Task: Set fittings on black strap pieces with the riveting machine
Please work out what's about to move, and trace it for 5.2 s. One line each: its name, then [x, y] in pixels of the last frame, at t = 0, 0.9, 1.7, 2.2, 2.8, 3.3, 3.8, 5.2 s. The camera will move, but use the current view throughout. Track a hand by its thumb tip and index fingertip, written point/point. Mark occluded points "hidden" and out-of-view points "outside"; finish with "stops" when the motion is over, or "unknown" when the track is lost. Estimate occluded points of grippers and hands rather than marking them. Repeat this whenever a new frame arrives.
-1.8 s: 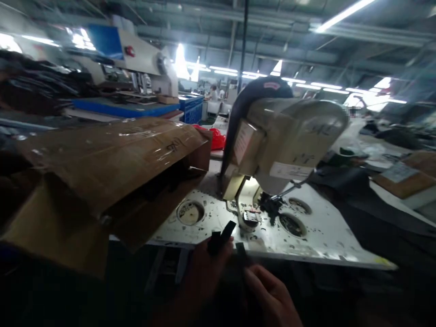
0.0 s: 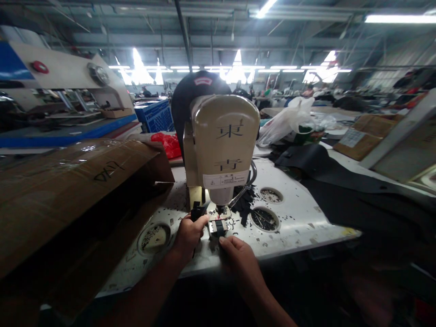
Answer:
bunch of black strap pieces: [197, 212] [208, 270] [193, 263] [203, 233] [197, 220] [206, 216] [202, 214] hidden
black strap piece: hidden [224, 265] [225, 281] [221, 250] [220, 235] stops
left hand: [212, 215]/[206, 219] [223, 274]/[225, 287] [216, 263]/[209, 275] [219, 238]/[210, 248] [213, 222]/[208, 223] [219, 221]/[215, 220] [218, 217]/[211, 216] unknown
right hand: [220, 237]/[225, 251] [252, 216]/[251, 214] [236, 281]/[239, 296] [221, 258]/[225, 279] [221, 236]/[216, 248] [220, 232]/[221, 249] [220, 234]/[218, 247] [220, 235]/[219, 246]

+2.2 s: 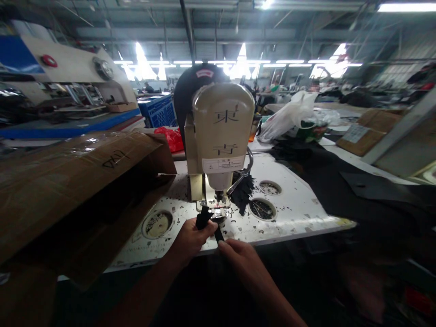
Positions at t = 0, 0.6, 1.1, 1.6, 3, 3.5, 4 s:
bunch of black strap pieces: [203, 218] [198, 208] [207, 204] [203, 202] hidden hidden hidden
black strap piece: [219, 234] [219, 221] [221, 219] [220, 217] [219, 219] [221, 219] hidden
left hand: [217, 223]/[209, 232] [213, 209]/[208, 211] [219, 209]/[215, 208] [217, 205]/[212, 205] unknown
right hand: [219, 241]/[222, 259] [219, 222]/[215, 233] [219, 218]/[220, 234] [219, 220]/[217, 232] [219, 221]/[218, 231] [222, 225]/[224, 239] [247, 198]/[250, 192]

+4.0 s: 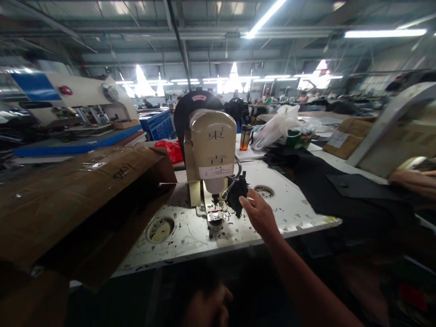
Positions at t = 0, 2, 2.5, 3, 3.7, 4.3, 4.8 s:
bunch of black strap pieces: hidden [196, 241] [198, 237] [200, 231] [203, 213] [206, 209] [199, 208]
black strap piece: hidden [214, 246] [216, 246] [216, 236] [220, 222] [218, 221] [217, 218]
right hand: [241, 201]/[244, 195] [211, 249]/[213, 258] [213, 250]/[216, 241] [215, 239]/[215, 254] [218, 224]/[219, 237] stops

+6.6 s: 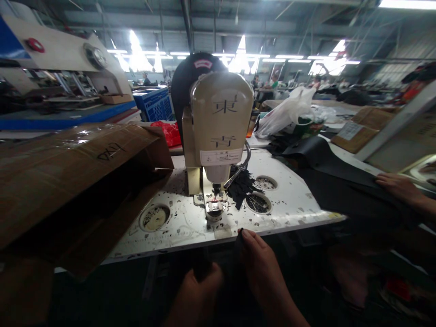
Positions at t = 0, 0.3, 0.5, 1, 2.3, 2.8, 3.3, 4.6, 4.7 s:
bunch of black strap pieces: [202, 267] [199, 258] [200, 256] [206, 246] [204, 198] [193, 198] [182, 236] [201, 255] [190, 250]
black strap piece: [235, 242] [232, 244] [233, 246] [222, 256] [219, 209] [217, 209] [215, 209] hidden hidden
left hand: [225, 268]/[220, 276] [214, 251]/[215, 275] [215, 248]/[223, 270] [221, 251]/[222, 248] [216, 201]/[211, 201] [205, 194]/[203, 198] [200, 231]/[198, 233] [223, 250]/[216, 264] [209, 244]/[207, 255]
right hand: [240, 231]/[237, 235] [240, 231]/[236, 235] [241, 236]/[235, 238] [223, 255]/[226, 274] [217, 212]/[216, 223] [216, 214]/[216, 225] [215, 213]/[219, 225] [242, 231]/[238, 238] [245, 229]/[241, 237]

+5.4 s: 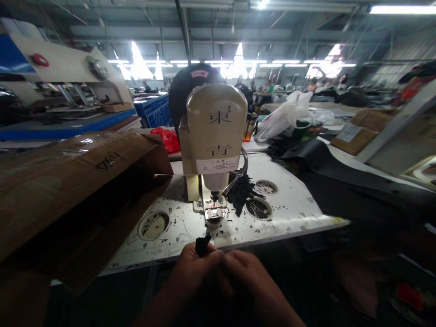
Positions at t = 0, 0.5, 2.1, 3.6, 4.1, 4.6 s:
bunch of black strap pieces: [202, 246] [189, 225] [178, 231] hidden hidden hidden
black strap piece: [221, 261] [216, 228] [216, 218] [216, 218] [222, 224] hidden
left hand: [225, 251]/[219, 260] [205, 220]/[203, 222] [197, 223]/[192, 229] unknown
right hand: [223, 253]/[221, 273] [218, 229]/[216, 244] [215, 222]/[219, 235] [215, 222]/[220, 235] [229, 229]/[232, 246] [242, 211]/[243, 206]

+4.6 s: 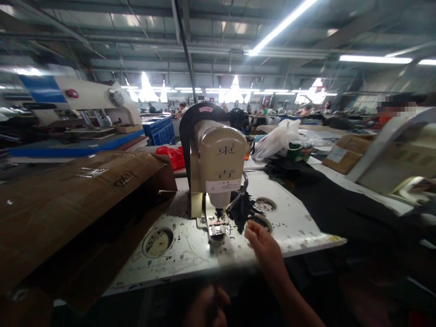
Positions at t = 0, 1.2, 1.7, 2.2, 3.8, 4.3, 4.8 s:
bunch of black strap pieces: hidden [206, 277] [201, 261] [202, 235] hidden hidden [211, 289]
black strap piece: hidden hidden [222, 263] [221, 240] [220, 232] [240, 239] hidden
left hand: [214, 279]/[227, 299] [229, 274]/[231, 283] [218, 253]/[219, 269] [214, 231]/[212, 238] unknown
right hand: [244, 226]/[245, 221] [242, 265]/[230, 291] [225, 263]/[224, 278] [222, 243]/[222, 259] [220, 237]/[225, 250] [239, 240]/[242, 259] [220, 290]/[216, 288]

